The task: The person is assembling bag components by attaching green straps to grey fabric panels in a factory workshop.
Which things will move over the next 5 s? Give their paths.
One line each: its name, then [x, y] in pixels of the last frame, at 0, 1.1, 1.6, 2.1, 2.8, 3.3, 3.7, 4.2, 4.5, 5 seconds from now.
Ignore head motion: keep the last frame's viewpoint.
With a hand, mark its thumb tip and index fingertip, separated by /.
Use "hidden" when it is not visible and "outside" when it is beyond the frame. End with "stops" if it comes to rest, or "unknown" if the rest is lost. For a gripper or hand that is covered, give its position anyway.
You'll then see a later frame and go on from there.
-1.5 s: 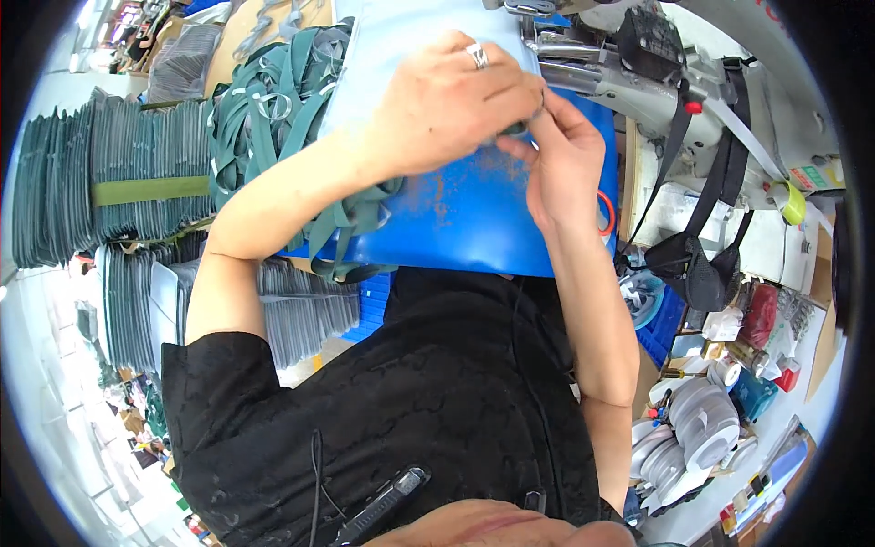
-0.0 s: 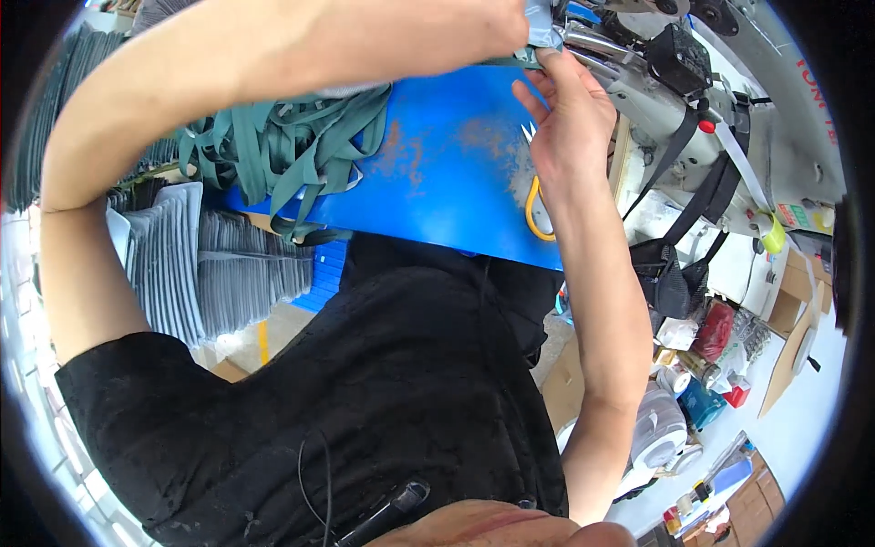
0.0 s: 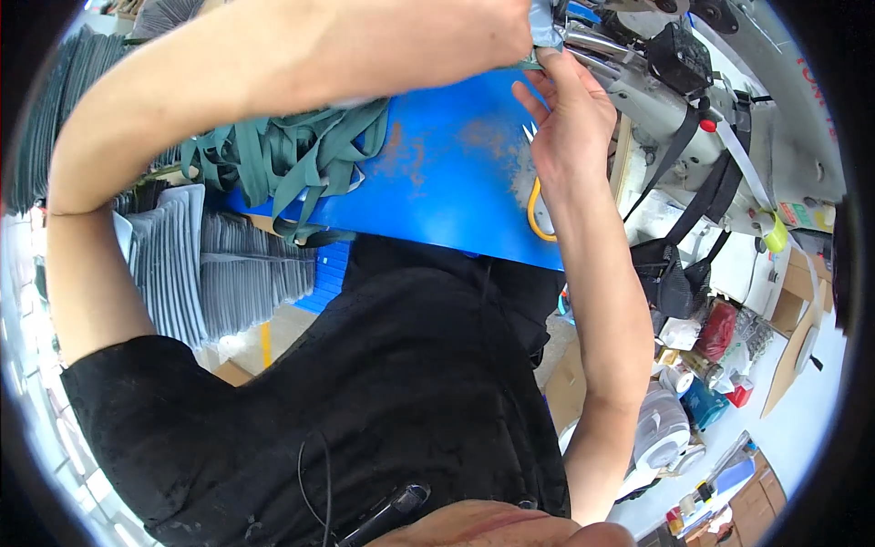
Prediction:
grey padded pouch with green zipper: [540, 30] [442, 81] [413, 19] [484, 35] [418, 58] [371, 71] [360, 127] [440, 132] [473, 114] [447, 125]
left hand: [462, 36]/[463, 15] [498, 151]/[526, 134] [521, 84]/[549, 79] [465, 43]/outside [495, 41]/[534, 52] [490, 34]/[476, 22] [531, 60]/[527, 45] [554, 82]/[555, 60] [410, 36]/[392, 4] [360, 81]/[349, 51]
right hand: [545, 50]/[543, 45] [531, 151]/[533, 129] [541, 85]/[537, 66] [542, 50]/[545, 47] [541, 79]/[547, 57] [548, 51]/[547, 53] [548, 54]/[543, 52] [569, 80]/[555, 69] [521, 102]/[549, 86] [551, 97]/[539, 70]

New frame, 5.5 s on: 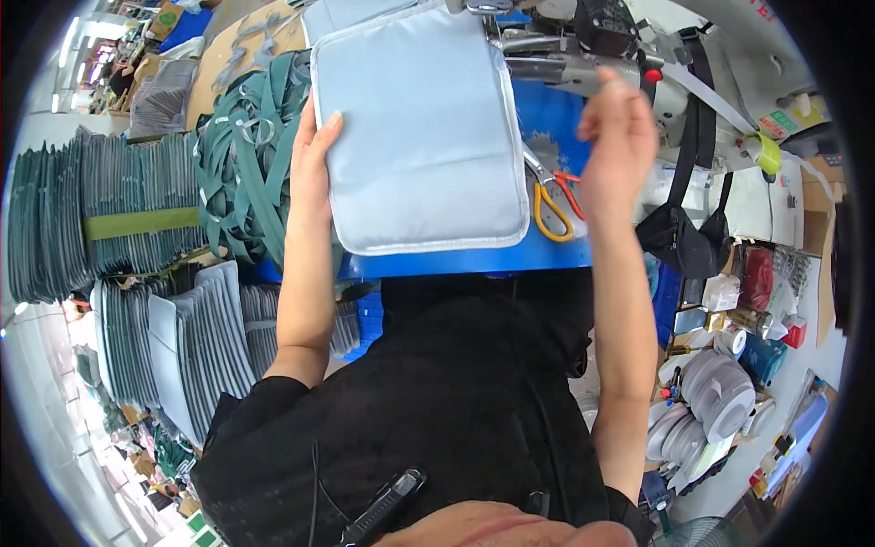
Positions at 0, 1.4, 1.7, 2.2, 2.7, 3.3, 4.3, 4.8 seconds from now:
grey padded pouch with green zipper: [417, 134] [418, 71] [412, 72] [420, 88] [354, 128] [351, 133] [435, 262] [442, 208]
scissors with yellow and red handles: [550, 189] [550, 189] [550, 189] [550, 189] [549, 185] [528, 195] [533, 198] hidden
left hand: [338, 117]/[327, 88] [364, 73]/[350, 49] [348, 72]/[336, 50] [351, 99]/[336, 73] [314, 167]/[290, 141] [321, 174]/[291, 149] [390, 216]/[420, 211] [337, 184]/[332, 150]
right hand: [610, 84]/[596, 79] [545, 84]/[520, 69] unknown

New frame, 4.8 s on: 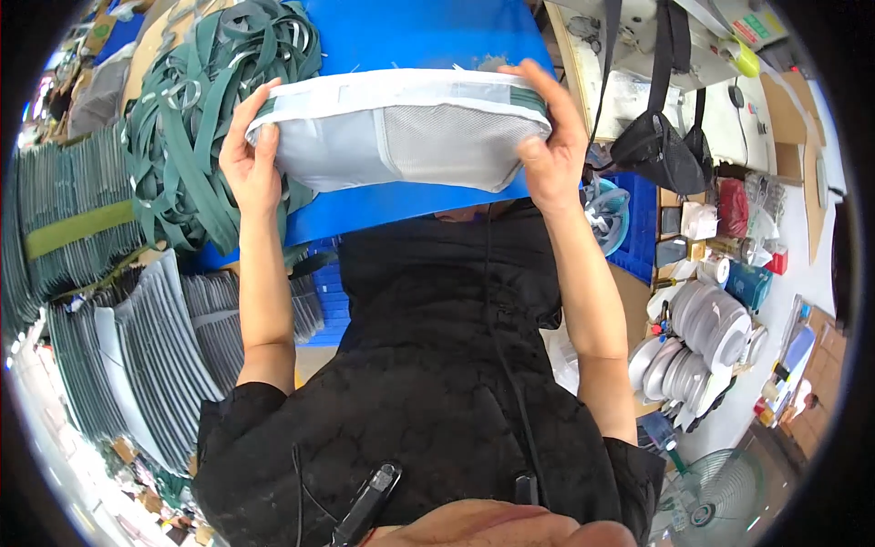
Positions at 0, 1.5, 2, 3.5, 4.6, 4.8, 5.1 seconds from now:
grey padded pouch with green zipper: [399, 126] outside outside hidden outside outside hidden
scissors with yellow and red handles: hidden [497, 109] [488, 106] [447, 9] [499, 119] [489, 121] [513, 134]
left hand: [272, 123]/[266, 87] outside outside outside [221, 134]/[209, 126] [221, 121]/[200, 109] [222, 101]/[198, 84]
right hand: [518, 119]/[518, 72] [515, 141]/[518, 118] [510, 140]/[511, 117] [461, 27]/[456, 22] [513, 153]/[513, 120] [506, 152]/[505, 126] [531, 158]/[533, 138]

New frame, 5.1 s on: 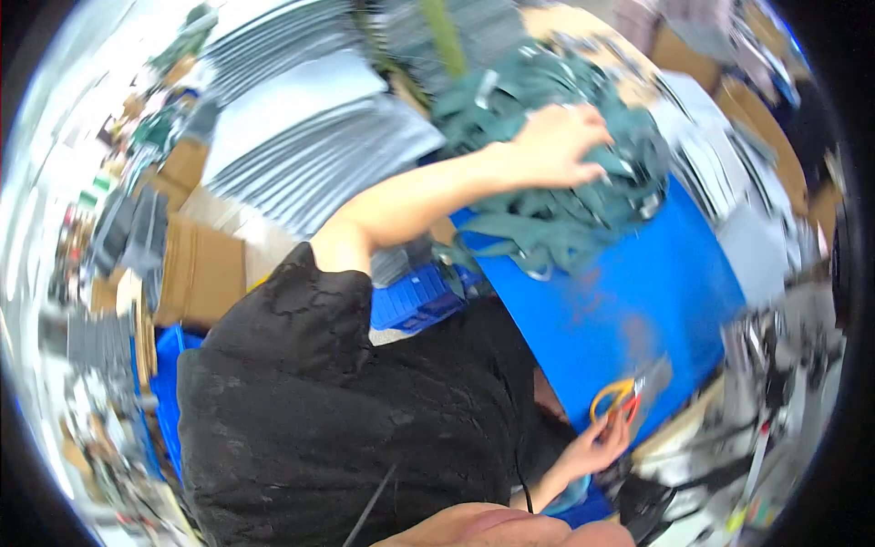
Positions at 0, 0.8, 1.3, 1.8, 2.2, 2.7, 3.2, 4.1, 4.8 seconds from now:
stack of grey fabric panels: [280, 41] [278, 47] [286, 48] [294, 49] [278, 57] [260, 91] [236, 98] [226, 110] [231, 111]
left hand: [594, 168]/[601, 137] [207, 79]/[219, 89] [208, 58]/[220, 78] [223, 49]/[238, 57] [201, 68]/[222, 72] [171, 135]/[183, 132] [168, 139]/[182, 135] [139, 117]/[156, 102] [140, 146]/[159, 123]
right hand: [607, 413]/[622, 407] [584, 276]/[595, 257] [566, 307]/[576, 292] [557, 316]/[567, 302] [551, 318]/[559, 304] [527, 221]/[538, 203] [337, 14]/[376, 2] outside outside/[311, 12]

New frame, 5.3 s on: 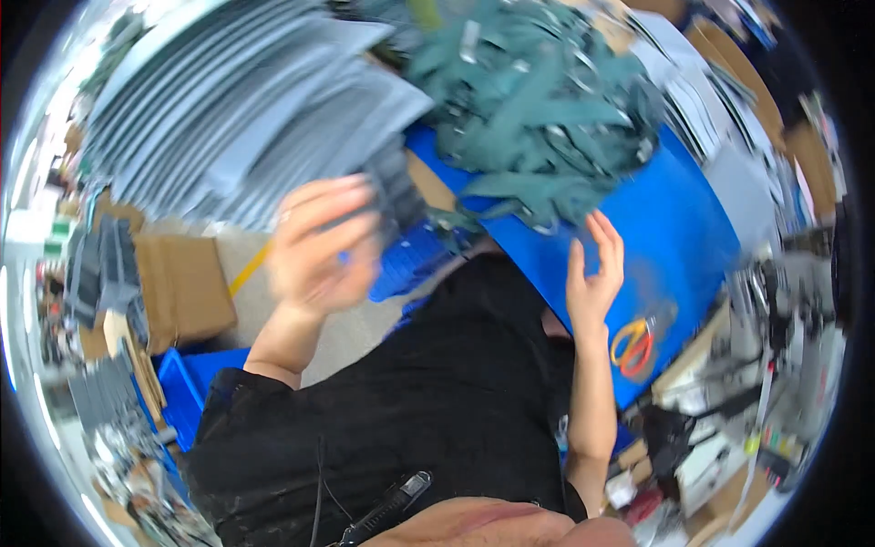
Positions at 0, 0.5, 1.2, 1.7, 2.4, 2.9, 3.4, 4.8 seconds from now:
green zipper strap: hidden hidden [516, 35] [721, 276] [619, 291] [634, 309] hidden [696, 288]
grey panel with mesh pocket: hidden hidden hidden hidden hidden [689, 108] [604, 310] [644, 308]
left hand: [374, 230]/[368, 215] [580, 108]/[567, 67] unknown
right hand: [577, 246]/[591, 221] [627, 349]/[653, 340] [639, 335]/[663, 328] [653, 283]/[722, 254] [640, 298]/[661, 282] [688, 260]/[677, 232] [652, 294]/[654, 280] [667, 336]/[665, 333]

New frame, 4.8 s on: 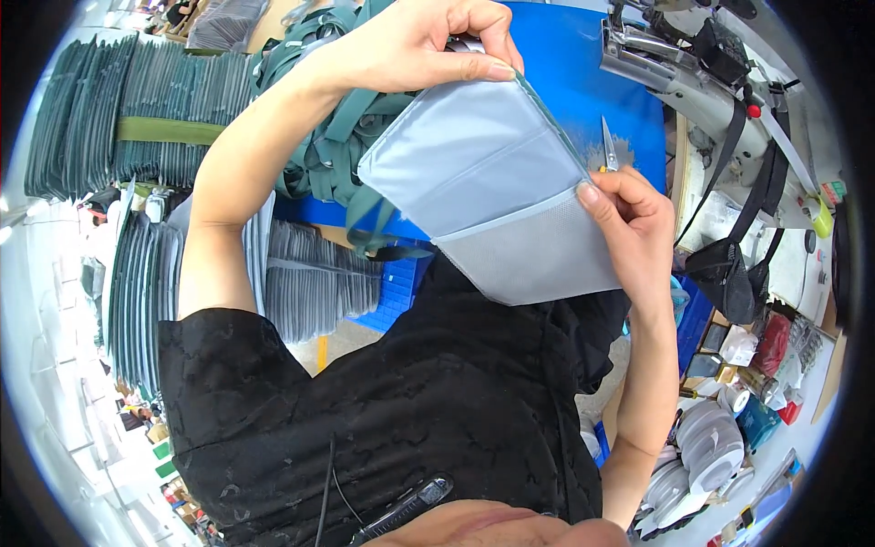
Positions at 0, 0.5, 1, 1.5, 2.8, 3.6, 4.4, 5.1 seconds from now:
green zipper strap: [547, 116] [558, 108] hidden hidden [595, 123] hidden [568, 156] [588, 108]
grey panel with mesh pocket: [499, 198] [496, 180] [511, 107] [528, 82] [590, 27] [537, 164] [535, 33] [387, 86]
left hand: [502, 84]/[489, 74] [520, 61]/[503, 55] outside outside [530, 16]/[593, 24] [615, 102]/[618, 56] [512, 79]/[601, 83] [568, 46]/[549, 28]
right hand: [579, 192]/[582, 187] [580, 176]/[581, 181] [596, 93]/[586, 100] [616, 59]/[605, 63] [604, 73]/[597, 59] [609, 78]/[606, 60] [610, 106]/[601, 76] [610, 67]/[600, 58]

